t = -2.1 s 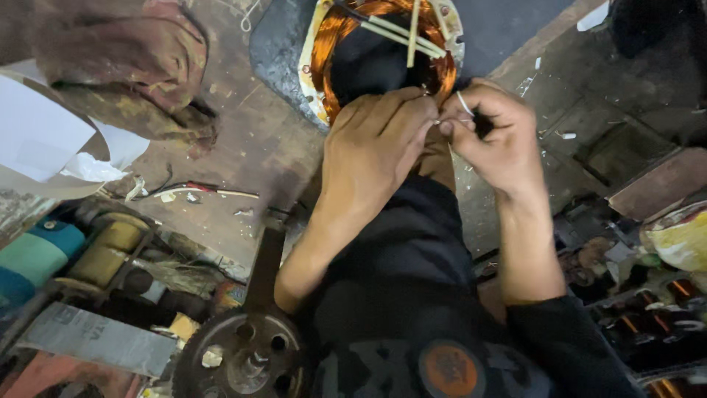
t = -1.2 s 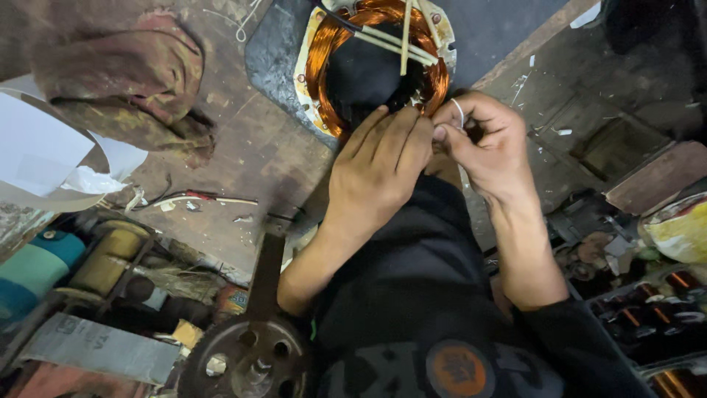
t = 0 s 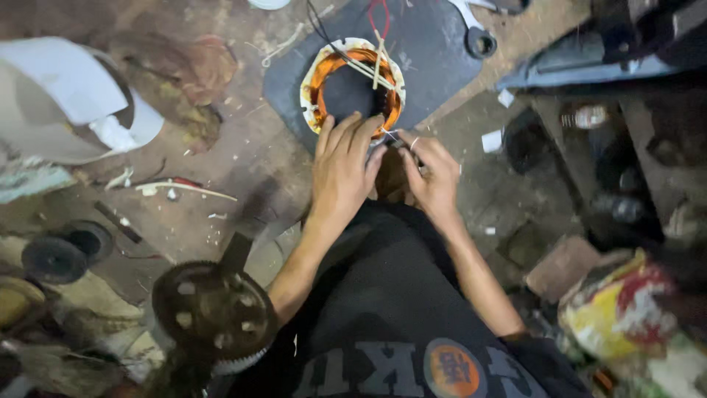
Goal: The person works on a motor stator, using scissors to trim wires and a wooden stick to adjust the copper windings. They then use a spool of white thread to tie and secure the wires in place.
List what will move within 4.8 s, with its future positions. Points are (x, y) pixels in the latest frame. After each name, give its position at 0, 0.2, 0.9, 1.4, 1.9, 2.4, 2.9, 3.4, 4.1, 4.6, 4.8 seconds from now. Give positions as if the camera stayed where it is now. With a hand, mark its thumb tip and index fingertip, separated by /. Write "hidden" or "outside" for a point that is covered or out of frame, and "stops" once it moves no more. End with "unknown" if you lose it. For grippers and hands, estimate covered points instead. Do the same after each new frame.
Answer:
white lacing thread with wire needle: (395, 138) (396, 138) (422, 117) (443, 129) (471, 163) (485, 201) (464, 176) (575, 235) (455, 236) (449, 271) (487, 210)
left hand: (380, 149)/(377, 122) (385, 140)/(381, 126) (394, 145)/(391, 133) (430, 142)/(423, 140) (405, 135)/(406, 119) (484, 202)/(480, 177) (422, 190)/(433, 188) (567, 256)/(564, 261) (439, 264)/(443, 255) (417, 303)/(420, 286) (433, 256)/(423, 201)
right hand: (403, 155)/(404, 138) (404, 151)/(402, 132) (406, 129)/(414, 107) (436, 132)/(434, 120) (532, 205)/(529, 203) (553, 234)/(551, 226) (577, 224)/(576, 220) (634, 254)/(634, 242) (530, 197)/(539, 170) (511, 189)/(515, 182) (506, 196)/(512, 191)

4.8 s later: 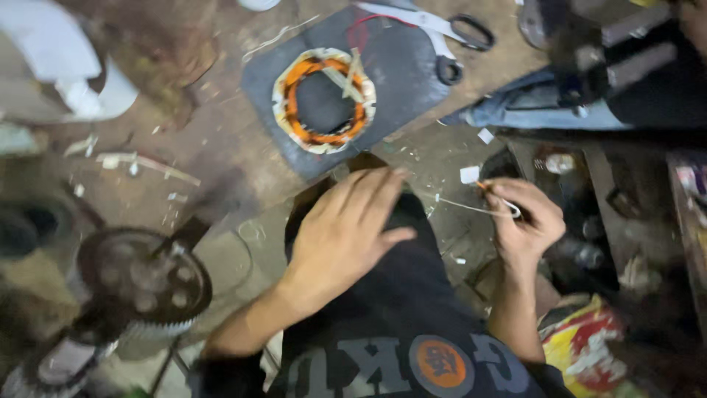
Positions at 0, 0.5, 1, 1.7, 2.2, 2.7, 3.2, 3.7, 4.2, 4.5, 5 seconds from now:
white lacing thread with wire needle: (470, 207) (460, 179) (407, 166) (399, 159) (391, 159) (428, 179) (423, 183) (368, 143) (363, 146) (372, 156) (373, 140)
left hand: (413, 241)/(406, 178) (368, 168)/(365, 161) (365, 150)/(350, 112) (365, 136)/(356, 107) (401, 203)/(410, 198) (424, 197)/(432, 194) (431, 225)/(438, 226) (348, 150)/(348, 135) (355, 156)/(358, 141) (355, 160)/(359, 145) (351, 160)/(358, 145)
right hand: (489, 193)/(495, 188) (492, 176)/(492, 175) (404, 160)/(412, 160) (396, 156)/(404, 155) (409, 158)/(394, 157) (468, 218)/(460, 209) (449, 200)/(435, 197) (363, 156)/(366, 155) (388, 150)/(385, 165) (398, 177)/(395, 188) (373, 152)/(365, 133)

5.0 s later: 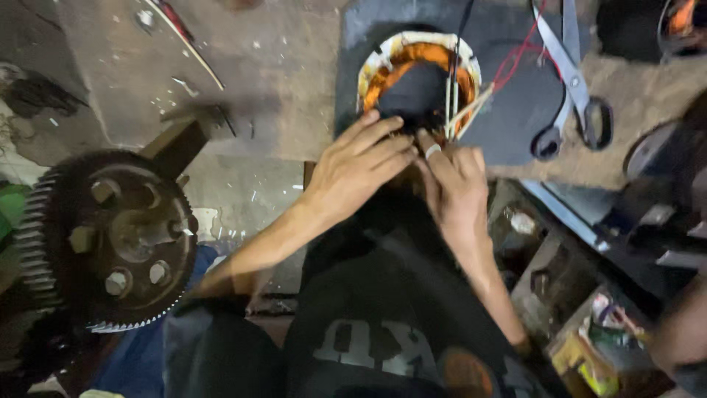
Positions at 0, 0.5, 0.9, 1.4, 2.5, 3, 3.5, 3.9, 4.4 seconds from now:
white lacing thread with wire needle: (431, 150) (424, 144) (418, 144) (470, 213) (452, 227) (450, 181) (475, 157) (489, 139) (466, 107)
left hand: (392, 168)/(411, 152) (390, 165)/(406, 149) (387, 164)/(404, 144) (427, 194)/(455, 181) (452, 228)/(494, 213) (457, 224)/(477, 205) (496, 203)/(524, 168) (507, 189)/(520, 175) (514, 177)/(532, 175)
right hand: (423, 163)/(426, 138) (414, 165)/(416, 128) (418, 161)/(413, 133) (501, 236)/(490, 239) (510, 294)/(506, 295) (465, 234)/(470, 200) (519, 166)/(538, 152) (547, 202)/(554, 195) (491, 93)/(499, 98)

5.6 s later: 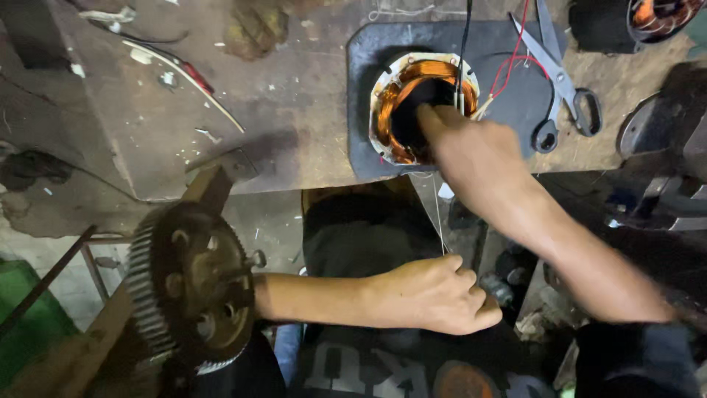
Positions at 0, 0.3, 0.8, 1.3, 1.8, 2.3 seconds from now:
white lacing thread with wire needle: (440, 221) (440, 215) (473, 239) (472, 231) (445, 232) (436, 219)
left hand: (470, 306)/(473, 299) (478, 300)/(476, 296) (477, 309)/(477, 304) (477, 309)/(470, 304) (480, 306)/(469, 299) (412, 225)/(422, 198)
right hand: (449, 147)/(431, 116) (443, 141)/(434, 127) (535, 274)/(527, 266) (480, 274)/(472, 273) (447, 209)/(433, 203) (448, 234)/(440, 227)

